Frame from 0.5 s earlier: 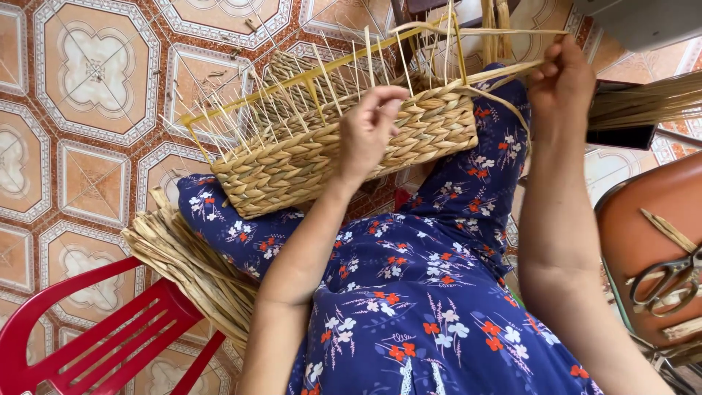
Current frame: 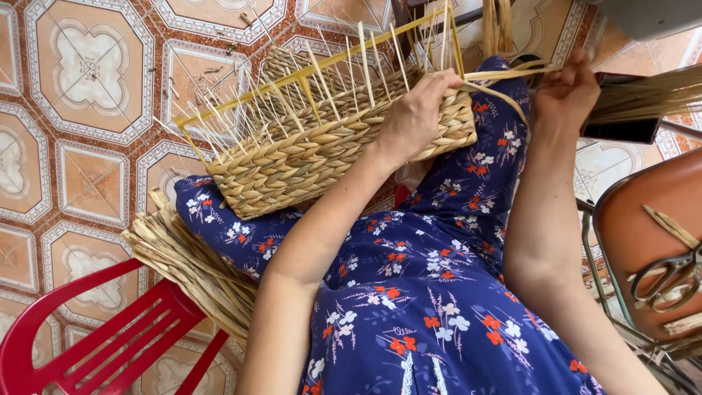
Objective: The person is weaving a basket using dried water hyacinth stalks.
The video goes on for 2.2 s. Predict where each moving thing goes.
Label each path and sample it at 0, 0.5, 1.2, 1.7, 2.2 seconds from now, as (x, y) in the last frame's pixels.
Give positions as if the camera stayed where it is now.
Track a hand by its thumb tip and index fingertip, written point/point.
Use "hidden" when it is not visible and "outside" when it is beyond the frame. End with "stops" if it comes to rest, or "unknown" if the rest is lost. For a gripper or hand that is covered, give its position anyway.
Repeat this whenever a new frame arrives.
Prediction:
woven water hyacinth basket with wire frame: (332, 134) (332, 142) (333, 141) (318, 136) (374, 124)
dried water hyacinth weaving strand: (507, 74) (470, 84) (473, 66) (486, 38) hidden
left hand: (438, 95)/(457, 84) (435, 80)/(452, 68) (467, 73)/(460, 66) (439, 18)/(435, 27) (266, 101)/(265, 113)
right hand: (585, 61)/(585, 51) (478, 95)/(481, 86) (466, 68)/(466, 62) (490, 88)/(482, 78) (543, 18)/(539, 27)

